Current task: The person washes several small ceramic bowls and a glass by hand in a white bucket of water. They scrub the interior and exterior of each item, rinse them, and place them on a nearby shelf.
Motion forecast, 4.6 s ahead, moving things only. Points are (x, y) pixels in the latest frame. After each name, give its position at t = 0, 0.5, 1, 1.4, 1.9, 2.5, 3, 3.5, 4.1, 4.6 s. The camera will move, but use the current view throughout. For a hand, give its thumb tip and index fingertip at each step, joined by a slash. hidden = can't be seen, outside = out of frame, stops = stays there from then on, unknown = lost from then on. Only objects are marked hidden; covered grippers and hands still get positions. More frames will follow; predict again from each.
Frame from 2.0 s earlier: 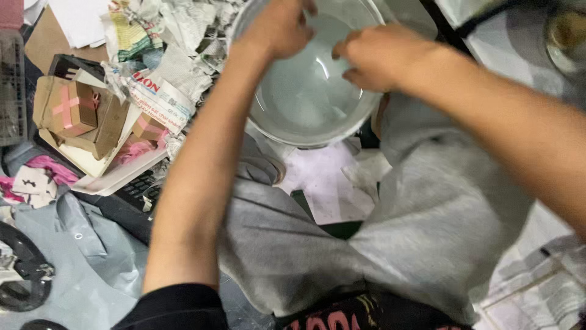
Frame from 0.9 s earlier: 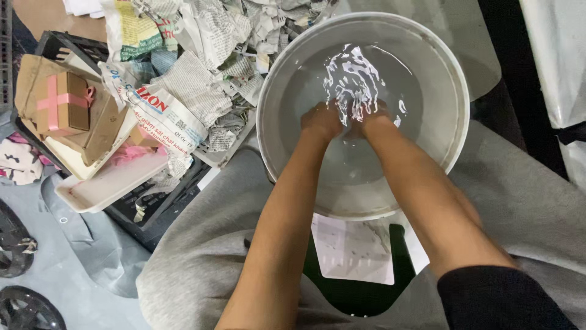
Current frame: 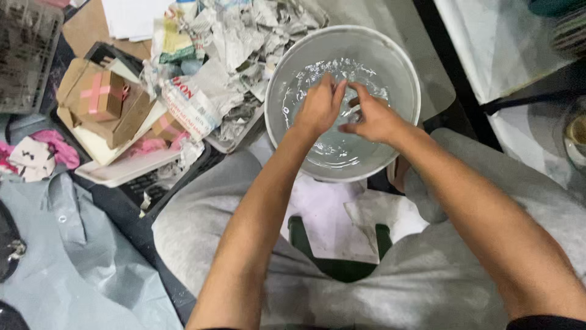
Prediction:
small clear glass: (348, 101) (363, 112) (356, 109) (346, 97) (339, 91) (344, 86) (339, 90) (352, 94) (351, 101) (336, 92)
left hand: (343, 84)/(332, 88) (359, 113)/(353, 109) (347, 90)/(343, 102) (322, 74)/(332, 100) (320, 67)/(319, 75) (323, 62)/(342, 72) (309, 62)/(337, 66) (345, 74)/(344, 64) (341, 59)/(349, 43) (339, 63)/(332, 73)
right hand: (343, 130)/(352, 88) (360, 124)/(363, 113) (360, 120)/(371, 112) (346, 95)/(354, 90) (333, 86)/(327, 86) (332, 82)/(328, 84) (333, 69)/(334, 80) (355, 114)/(364, 85) (340, 84)/(335, 102) (334, 114)/(338, 102)

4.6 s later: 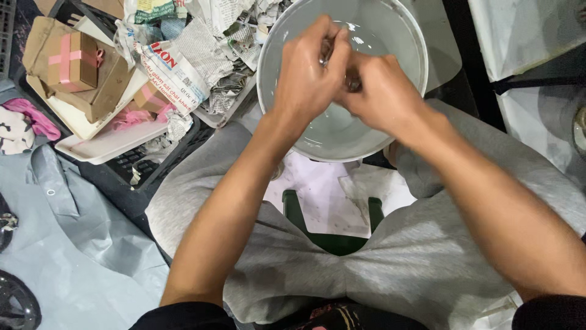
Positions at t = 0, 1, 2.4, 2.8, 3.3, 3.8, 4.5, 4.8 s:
small clear glass: (339, 66) (333, 75) (335, 97) (336, 88) (340, 100) (330, 105) (330, 84) (334, 61)
left hand: (344, 31)/(335, 43) (335, 28)/(340, 46) (333, 111)/(329, 96) (331, 100)/(338, 87) (346, 110)/(333, 109) (312, 114)/(312, 108) (325, 96)/(332, 80) (338, 70)/(347, 40)
right hand: (335, 92)/(340, 77) (327, 90)/(334, 64) (332, 98)/(335, 94) (341, 74)/(354, 79) (338, 89)/(338, 96) (331, 94)/(336, 102) (328, 100)/(328, 76) (334, 83)/(331, 55)

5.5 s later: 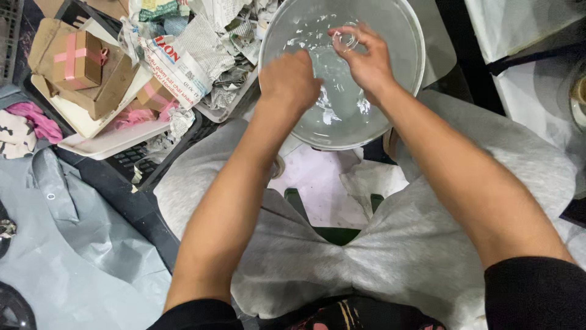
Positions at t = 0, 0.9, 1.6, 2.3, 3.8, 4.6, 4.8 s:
small clear glass: (345, 40) (355, 34) (357, 31) (359, 38) (472, 100) (516, 162) (523, 164)
left hand: (322, 82)/(301, 63) (328, 93)/(306, 61) (333, 99)/(318, 68) (335, 103)/(318, 72) (385, 58)/(413, 14) (359, 87)/(368, 62) (350, 89)/(355, 63)
right hand: (333, 42)/(331, 32) (339, 32)/(329, 38) (338, 26)/(333, 48) (339, 33)/(334, 49) (445, 108)/(463, 84) (509, 150)/(524, 151) (519, 151)/(534, 152)

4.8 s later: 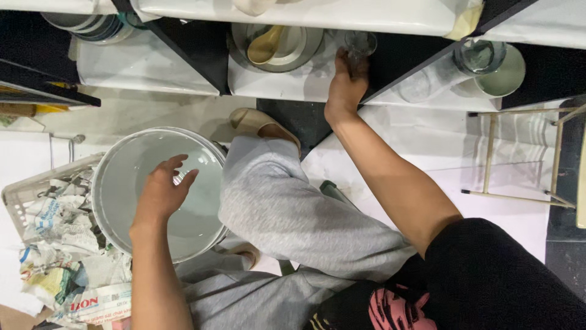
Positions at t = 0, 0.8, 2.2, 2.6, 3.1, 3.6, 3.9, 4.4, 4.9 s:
left hand: (195, 172)/(184, 155) (199, 177)/(186, 159) (241, 193)/(243, 190) (245, 192)/(244, 192) (239, 190)/(238, 189) (249, 185)/(248, 180) (252, 187)/(253, 185) (246, 192)/(248, 187) (238, 177)/(233, 172)
right hand: (338, 57)/(351, 42) (349, 78)/(355, 68) (261, 180)/(258, 178) (256, 197)/(253, 194) (254, 191)/(250, 187) (252, 175)/(245, 174) (262, 175)/(259, 172) (270, 171)/(268, 168) (243, 169)/(233, 165)

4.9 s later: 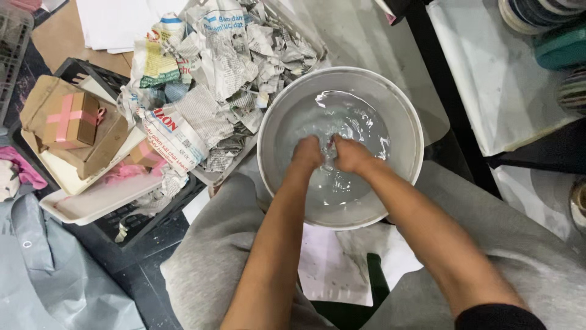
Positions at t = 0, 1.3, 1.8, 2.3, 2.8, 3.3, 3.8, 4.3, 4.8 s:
small clear glass: (328, 152) (345, 130) (367, 162) (362, 148) (364, 141) (372, 129) (359, 131) (344, 151) (326, 168)
left hand: (320, 152)/(319, 142) (348, 115)/(335, 123) (369, 146)/(344, 128) (353, 127)/(341, 128) (376, 147)/(365, 141) (315, 105)/(336, 126) (344, 113)/(341, 113) (348, 123)/(350, 126) (330, 154)/(317, 151)
right hand: (339, 159)/(334, 144) (335, 143)/(341, 130) (362, 177)/(369, 158) (379, 150)/(370, 135) (375, 113)/(380, 143) (362, 137)/(363, 124) (383, 121)/(358, 118) (341, 168)/(340, 160) (328, 185)/(327, 175)

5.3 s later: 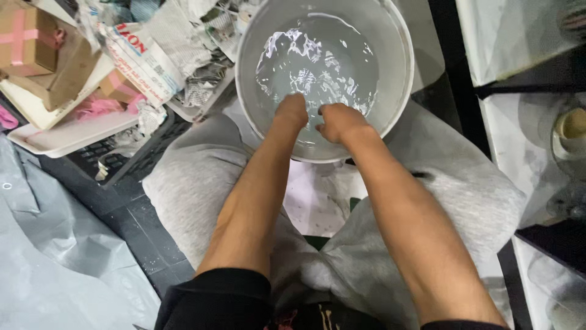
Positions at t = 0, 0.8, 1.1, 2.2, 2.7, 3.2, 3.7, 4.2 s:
small clear glass: (314, 121) (330, 75) (337, 67) (324, 45) (351, 39) (341, 67) (350, 78) (344, 85)
left hand: (300, 119)/(299, 107) (338, 86)/(334, 73) (349, 73)/(350, 70) (301, 35)/(330, 28) (291, 34)/(317, 43) (298, 72)/(286, 36) (303, 94)/(297, 62) (286, 84)/(296, 71)
right hand: (318, 129)/(321, 113) (322, 63)/(335, 36) (324, 44)/(346, 7) (313, 61)/(322, 32) (316, 53)/(333, 31) (360, 1)/(330, 68) (337, 33)/(338, 75) (333, 79)/(342, 91)

